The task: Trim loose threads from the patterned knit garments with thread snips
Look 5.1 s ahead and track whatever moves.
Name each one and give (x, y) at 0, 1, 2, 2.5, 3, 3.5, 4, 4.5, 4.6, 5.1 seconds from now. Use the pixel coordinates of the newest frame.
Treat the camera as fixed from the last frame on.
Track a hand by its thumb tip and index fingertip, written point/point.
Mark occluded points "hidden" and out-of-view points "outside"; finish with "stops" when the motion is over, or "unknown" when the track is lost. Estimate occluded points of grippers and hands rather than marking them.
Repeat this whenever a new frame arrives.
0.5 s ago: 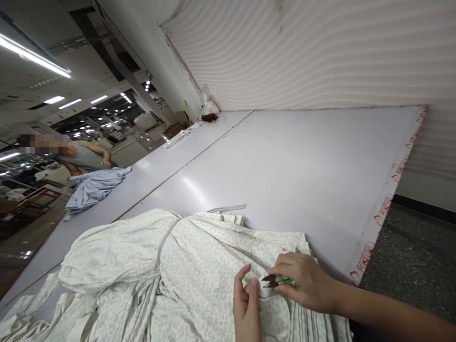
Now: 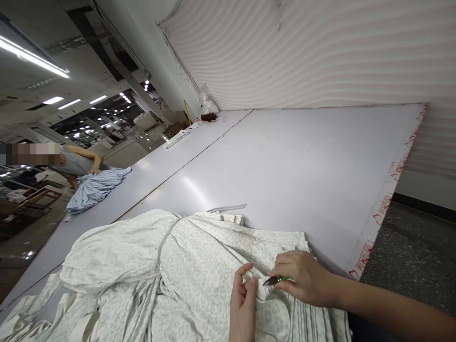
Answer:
green thread snips: (278, 279) (284, 287) (289, 293) (284, 298) (289, 284) (284, 283) (293, 264) (295, 254) (295, 257) (294, 265)
tied bundle of patterned knit garments: (187, 271) (186, 269) (187, 268) (186, 268) (187, 267) (187, 267) (188, 262) (188, 255) stops
left hand: (253, 272)/(251, 266) (264, 288)/(267, 291) (263, 314)/(275, 320) (261, 311)/(271, 316) (262, 303)/(273, 312) (255, 275)/(252, 268) (254, 268)/(257, 266) (277, 269)/(282, 280) (279, 273)/(281, 280) (272, 283)/(281, 286)
right hand: (276, 286)/(268, 280) (287, 298)/(285, 290) (284, 301)/(278, 299) (286, 306)/(277, 296) (282, 293)/(278, 290) (280, 287)/(275, 282) (287, 267)/(282, 264) (298, 260)/(292, 257) (299, 265)/(290, 260) (295, 271)/(290, 266)

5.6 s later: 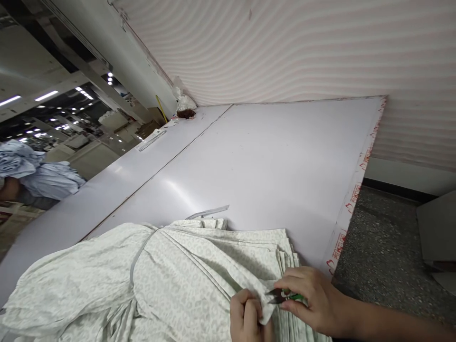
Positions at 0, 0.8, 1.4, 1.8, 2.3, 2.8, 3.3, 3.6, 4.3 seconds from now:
green thread snips: (285, 295) (284, 294) (282, 287) (281, 288) (279, 270) (279, 275) (274, 278) (274, 279) (282, 280)
left hand: (259, 303)/(263, 323) (260, 302)/(267, 328) (258, 300)/(264, 327) (256, 304)/(262, 325) (252, 303)/(259, 319) (254, 288)/(257, 292) (247, 278)/(247, 278) (249, 279)/(249, 273) (254, 306)/(265, 314)
right hand: (281, 303)/(273, 293) (278, 298)/(271, 294) (276, 299)/(268, 293) (274, 298)/(267, 297) (260, 281)/(265, 285) (280, 286)/(270, 280) (270, 286)/(265, 282) (268, 286)/(263, 283) (285, 285)/(273, 285)

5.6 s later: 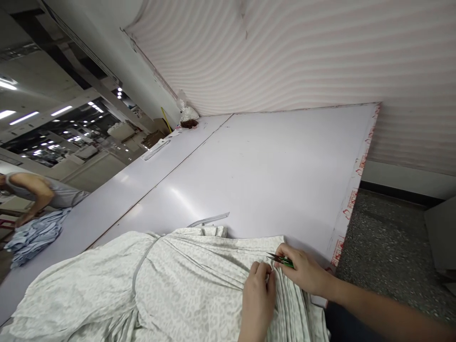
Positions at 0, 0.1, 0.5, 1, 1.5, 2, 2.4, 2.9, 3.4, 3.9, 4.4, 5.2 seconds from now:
green thread snips: (282, 260) (283, 261) (277, 281) (279, 288) (278, 290) (275, 290) (273, 289) (272, 283) (276, 279) (283, 256) (272, 280) (281, 290)
left hand: (269, 273)/(272, 281) (266, 276)/(272, 285) (258, 299)/(265, 301) (255, 304)/(265, 319) (256, 307)/(264, 325) (255, 307)/(261, 317) (243, 287)/(241, 283) (246, 282)/(249, 285) (243, 281)/(248, 283) (266, 270)/(268, 280) (254, 304)/(262, 308) (258, 310)/(264, 314)
right hand: (279, 264)/(280, 263) (280, 266)/(279, 263) (284, 284)/(273, 283) (274, 298)/(265, 295) (273, 302)/(264, 295) (274, 300)/(266, 292) (269, 297)/(261, 286) (269, 292)/(259, 285) (271, 284)/(265, 283) (278, 263)/(277, 259) (279, 286)/(267, 285) (278, 302)/(268, 294)

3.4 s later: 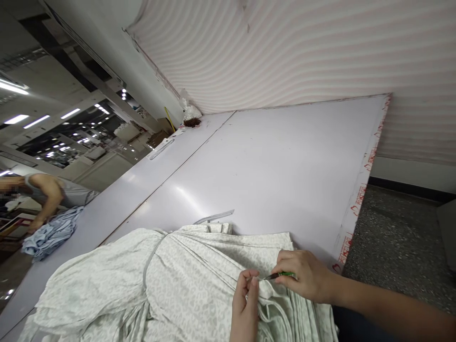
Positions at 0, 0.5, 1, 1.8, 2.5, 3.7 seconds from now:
green thread snips: (282, 275) (290, 252) (279, 275) (287, 285) (281, 281) (290, 259)
left hand: (250, 277)/(254, 278) (272, 266)/(275, 275) (261, 299)/(269, 302) (265, 304)/(271, 309) (248, 282)/(249, 271) (273, 278)/(279, 285)
right hand: (278, 280)/(272, 278) (284, 259)/(283, 255) (286, 282)/(274, 281) (285, 297)/(275, 289) (275, 291)/(266, 283) (290, 264)/(287, 268)

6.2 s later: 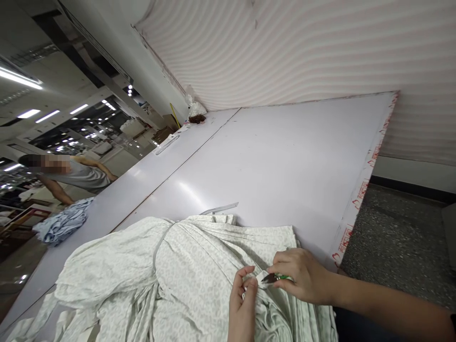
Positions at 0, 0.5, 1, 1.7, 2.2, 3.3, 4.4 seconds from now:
green thread snips: (278, 277) (295, 249) (290, 255) (294, 281) (292, 277) (301, 249) (296, 283)
right hand: (274, 285)/(266, 276) (293, 256)/(286, 252) (291, 262)/(287, 259) (290, 290)/(283, 287) (287, 287)/(280, 282) (292, 253)/(293, 255) (292, 292)/(283, 285)

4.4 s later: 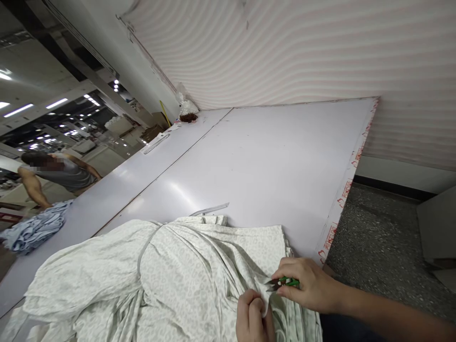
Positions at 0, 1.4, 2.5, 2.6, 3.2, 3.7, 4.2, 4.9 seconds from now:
green thread snips: (284, 282) (277, 272) (292, 243) (284, 241) (287, 277) (286, 277) (282, 276) (294, 255)
tied bundle of patterned knit garments: (169, 275) (168, 275) (171, 267) (172, 265) (171, 270) stops
left hand: (259, 298)/(268, 312) (254, 285)/(252, 283) (277, 265)/(278, 277) (267, 269)/(273, 281) (260, 289)/(271, 297) (261, 292)/(273, 304) (253, 274)/(250, 265) (242, 275)/(246, 274)
right hand: (279, 291)/(271, 284) (277, 278)/(271, 280) (283, 249)/(284, 243) (285, 249)/(280, 240) (285, 287)/(275, 278) (281, 284)/(274, 282) (279, 285)/(271, 276) (288, 263)/(282, 258)

